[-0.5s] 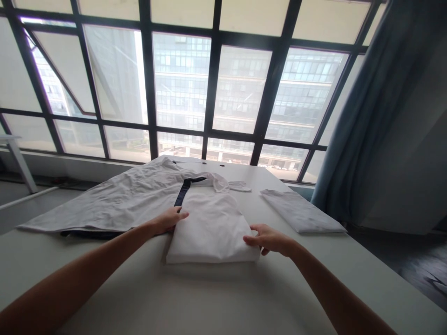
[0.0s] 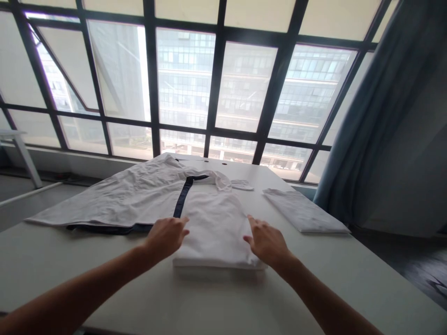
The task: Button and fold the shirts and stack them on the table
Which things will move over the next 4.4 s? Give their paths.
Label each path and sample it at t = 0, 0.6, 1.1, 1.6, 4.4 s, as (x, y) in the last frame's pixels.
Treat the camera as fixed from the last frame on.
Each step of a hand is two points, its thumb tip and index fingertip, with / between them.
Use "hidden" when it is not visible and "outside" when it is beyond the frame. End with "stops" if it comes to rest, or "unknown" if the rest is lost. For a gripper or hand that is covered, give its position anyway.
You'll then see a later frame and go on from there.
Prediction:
white button-up shirt: (217, 233) (214, 241) (217, 251) (217, 250) (313, 214)
left hand: (191, 236)/(193, 224) (211, 280)/(218, 252) (203, 219)/(200, 207) (204, 213)/(200, 203) (201, 222)/(201, 212)
right hand: (241, 237)/(243, 217) (225, 259)/(229, 236) (219, 215)/(223, 205) (216, 212)/(221, 203) (290, 219)/(288, 221)

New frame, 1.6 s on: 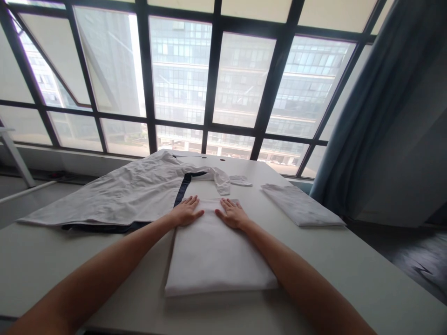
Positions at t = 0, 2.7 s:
white button-up shirt: (217, 247) (311, 209)
left hand: (203, 211)/(199, 200) (200, 219)/(200, 210)
right hand: (215, 210)/(220, 201) (288, 214)/(286, 217)

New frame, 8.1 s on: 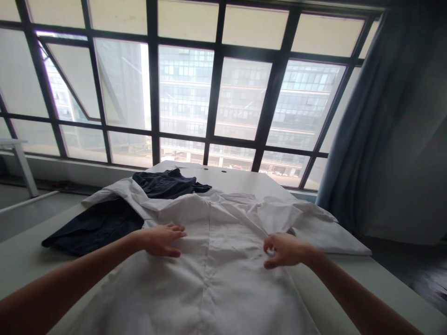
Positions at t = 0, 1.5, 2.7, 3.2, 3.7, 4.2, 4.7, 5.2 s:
white button-up shirt: (210, 256) (215, 235) (216, 252) stops
left hand: (183, 245)/(185, 235) (196, 208)/(196, 199) (213, 229)/(210, 229) (217, 222)/(209, 229) stops
right hand: (263, 262)/(263, 251) (226, 210)/(227, 201) (214, 230)/(217, 230) (215, 225)/(215, 228) stops

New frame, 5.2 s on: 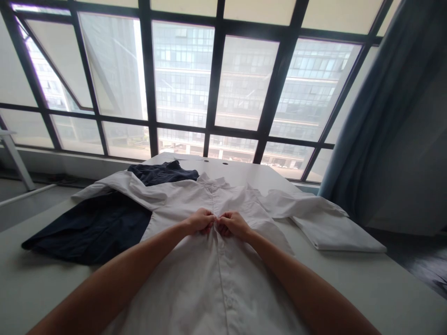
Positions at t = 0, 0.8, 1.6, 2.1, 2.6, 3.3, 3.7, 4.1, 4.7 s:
white button-up shirt: (217, 251) (215, 251) (215, 241) stops
left hand: (220, 218)/(213, 223) (211, 223)/(215, 220) (215, 208)/(211, 207) (216, 207)/(211, 212) (217, 207)/(213, 212) (217, 205)/(213, 212) (222, 203)/(214, 213) (221, 205)/(213, 212) (215, 206)/(215, 210)
right hand: (218, 220)/(218, 225) (223, 224)/(228, 221) (215, 216)/(219, 216) (217, 209)/(217, 211) (218, 211)/(217, 208) (217, 204)/(216, 207) (215, 210)/(215, 209) stops

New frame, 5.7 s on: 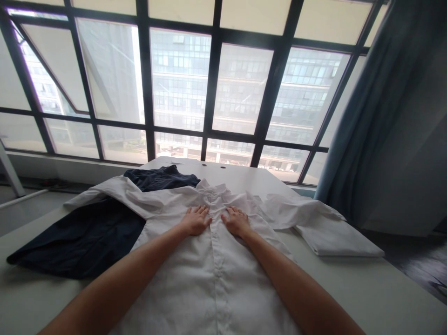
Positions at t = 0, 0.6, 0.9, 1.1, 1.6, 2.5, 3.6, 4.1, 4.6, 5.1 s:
white button-up shirt: (215, 255) (214, 255) (215, 248) (214, 246) (214, 239) (214, 232) (214, 235) (212, 236) (213, 241) (213, 244)
left hand: (211, 219)/(210, 211) (200, 209)/(200, 211) (189, 204)/(189, 201) (194, 196)/(192, 196) (198, 194)/(207, 184) (199, 193)/(200, 195) (205, 193)/(203, 192) (204, 195)/(203, 192) (204, 191)/(202, 188) (204, 188)/(202, 191)
right hand: (222, 215)/(225, 209) (231, 210)/(233, 214) (253, 207)/(257, 205) (247, 202)/(248, 198) (221, 198)/(218, 190) (227, 199)/(226, 188) unknown

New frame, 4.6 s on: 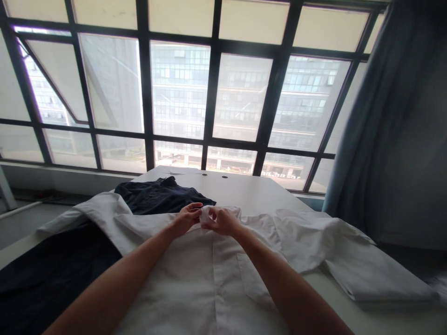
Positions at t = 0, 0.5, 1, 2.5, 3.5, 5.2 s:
white button-up shirt: (215, 278) (216, 281) (215, 282) (219, 284) (215, 276) (218, 300)
left hand: (204, 211)/(201, 206) (204, 207)/(202, 209) (205, 217)/(205, 220) (219, 222)/(217, 223) (186, 211)/(183, 210) unknown
right hand: (203, 225)/(208, 219) (204, 231)/(211, 229) (223, 213)/(226, 212) (232, 213)/(230, 213) (248, 225)/(246, 221) (250, 266)/(251, 258)

